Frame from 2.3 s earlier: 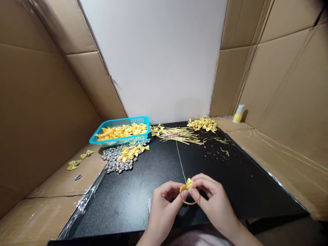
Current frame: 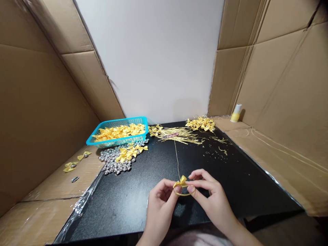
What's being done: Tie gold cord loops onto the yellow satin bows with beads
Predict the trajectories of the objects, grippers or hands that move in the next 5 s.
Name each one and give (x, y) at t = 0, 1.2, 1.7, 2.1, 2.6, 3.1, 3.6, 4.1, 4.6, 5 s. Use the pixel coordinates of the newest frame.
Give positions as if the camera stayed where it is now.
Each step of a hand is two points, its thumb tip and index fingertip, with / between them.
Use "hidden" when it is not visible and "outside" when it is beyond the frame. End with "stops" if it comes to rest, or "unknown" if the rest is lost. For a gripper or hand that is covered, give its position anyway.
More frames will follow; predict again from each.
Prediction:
yellow satin bow with bead and gold ring: (182, 182) (180, 180) (182, 183) (182, 184) (183, 185) (189, 194) (188, 194) (187, 194) (188, 194) (191, 195)
left hand: (183, 186)/(182, 190) (182, 185)/(180, 188) (186, 190)/(183, 191) (187, 191)/(183, 191) (186, 189)/(182, 189) (183, 188)/(184, 195) (187, 190)/(187, 202) (187, 190)/(188, 197) (186, 190)/(187, 200) (188, 195)/(188, 207)
right hand: (188, 186)/(183, 186) (184, 182)/(180, 184) (186, 183)/(184, 189) (188, 183)/(187, 189) (190, 183)/(189, 190) (190, 181)/(190, 188) (189, 184)/(187, 190) (190, 184)/(188, 190) (190, 186)/(186, 187) (191, 192)/(190, 196)

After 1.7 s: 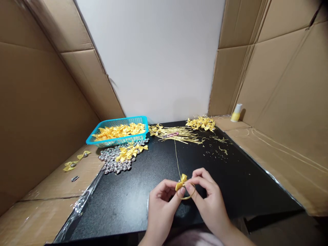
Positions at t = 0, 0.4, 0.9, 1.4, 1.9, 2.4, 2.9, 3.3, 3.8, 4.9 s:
yellow satin bow with bead and gold ring: (182, 182) (182, 184) (183, 184) (189, 193) (188, 193) (187, 194) (188, 194) (191, 194) (193, 195) (179, 148)
thin gold cord: (178, 163) (178, 163) (178, 163) (180, 165) (180, 165) (180, 165) (180, 165) (180, 166) (180, 167) (173, 141)
left hand: (187, 189)/(183, 190) (187, 190)/(183, 190) (186, 188)/(182, 188) (183, 188)/(184, 194) (187, 189)/(187, 201) (187, 190)/(188, 196) (187, 189)/(187, 199) (188, 194)/(188, 206) (188, 191)/(187, 193) (182, 151)/(180, 153)
right hand: (186, 183)/(184, 188) (189, 182)/(187, 188) (191, 183)/(189, 189) (190, 180)/(190, 187) (190, 183)/(188, 189) (190, 184)/(188, 189) (190, 186)/(186, 187) (191, 191)/(190, 196) (200, 193)/(201, 201) (183, 149)/(182, 152)

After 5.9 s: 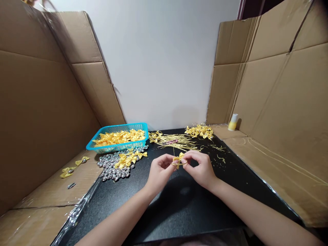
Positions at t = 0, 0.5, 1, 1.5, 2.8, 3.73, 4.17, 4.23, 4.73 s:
yellow satin bow with bead and gold ring: (178, 159) (179, 159) (177, 159) (177, 161) (166, 153) (166, 154) (163, 153) (163, 152) (163, 149)
thin gold cord: (174, 152) (174, 151) (173, 151) (173, 153) (179, 156) (184, 182) (218, 154) (220, 153) (193, 186)
left hand: (181, 161)/(179, 163) (182, 163)/(180, 163) (177, 161)/(177, 163) (177, 164)/(176, 169) (167, 153)/(165, 158) (167, 155)/(165, 157) (165, 153)/(163, 155) (164, 152)/(163, 154) (165, 148)/(162, 150)
right hand: (183, 161)/(183, 164) (182, 161)/(182, 164) (179, 162)/(183, 170) (180, 161)/(176, 158) (189, 161)/(190, 165) (198, 208)/(200, 221) unknown

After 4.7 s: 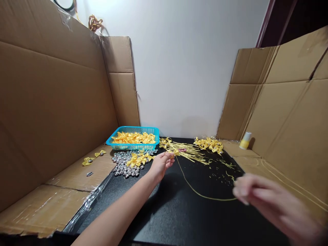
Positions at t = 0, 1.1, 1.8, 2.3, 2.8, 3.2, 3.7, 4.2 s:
yellow satin bow with bead and gold ring: (174, 154) (187, 163) (188, 163) (189, 173) (192, 172) stops
thin gold cord: (201, 195) (203, 191) (217, 170) (209, 165) (206, 167) (194, 178) (197, 176) (197, 176)
left hand: (176, 154)/(172, 155) (187, 162)/(183, 165) (188, 163)/(184, 164) (189, 170)/(183, 171) (193, 170)/(191, 171) (192, 171)/(190, 171) (193, 170)/(190, 172) (192, 171)/(189, 174)
right hand: (240, 189)/(233, 197) (206, 161)/(205, 162) (242, 145)/(246, 147) (220, 145)/(221, 148) (207, 149)/(207, 151) (198, 176)/(196, 179) (201, 177)/(199, 179) (201, 177)/(199, 180)

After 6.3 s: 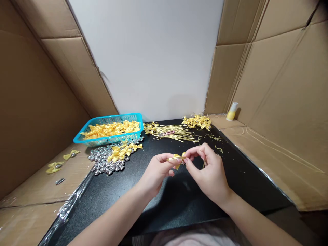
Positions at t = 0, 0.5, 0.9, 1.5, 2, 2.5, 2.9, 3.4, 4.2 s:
thin gold cord: (203, 166) (201, 165) (201, 167) (186, 164) (186, 164) (186, 164) (187, 165) (187, 165) (195, 176)
right hand: (187, 158)/(196, 162) (187, 158)/(196, 160) (188, 159)/(201, 162) (188, 161)/(188, 171) (188, 161)/(187, 170) (188, 160)/(187, 169) (190, 160)/(190, 169) (189, 160)/(188, 168) (185, 160)/(184, 169)

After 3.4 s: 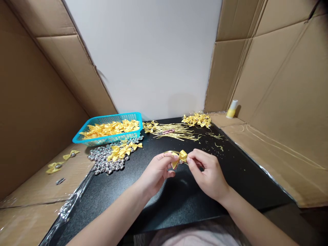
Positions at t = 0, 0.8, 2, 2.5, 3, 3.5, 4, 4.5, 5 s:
yellow satin bow with bead and gold ring: (180, 158) (181, 160) (181, 161) stops
thin gold cord: (187, 163) (195, 174) (187, 163) (187, 163) (187, 163) (189, 163) (186, 166) (182, 171) (180, 172)
left hand: (180, 157)/(177, 158) (180, 158)/(177, 160) (182, 161)/(177, 163) (184, 162)/(177, 164) (185, 163)/(178, 165) (187, 163)/(182, 167) (185, 163)/(180, 165) (185, 162)/(178, 166) (185, 162)/(176, 166)

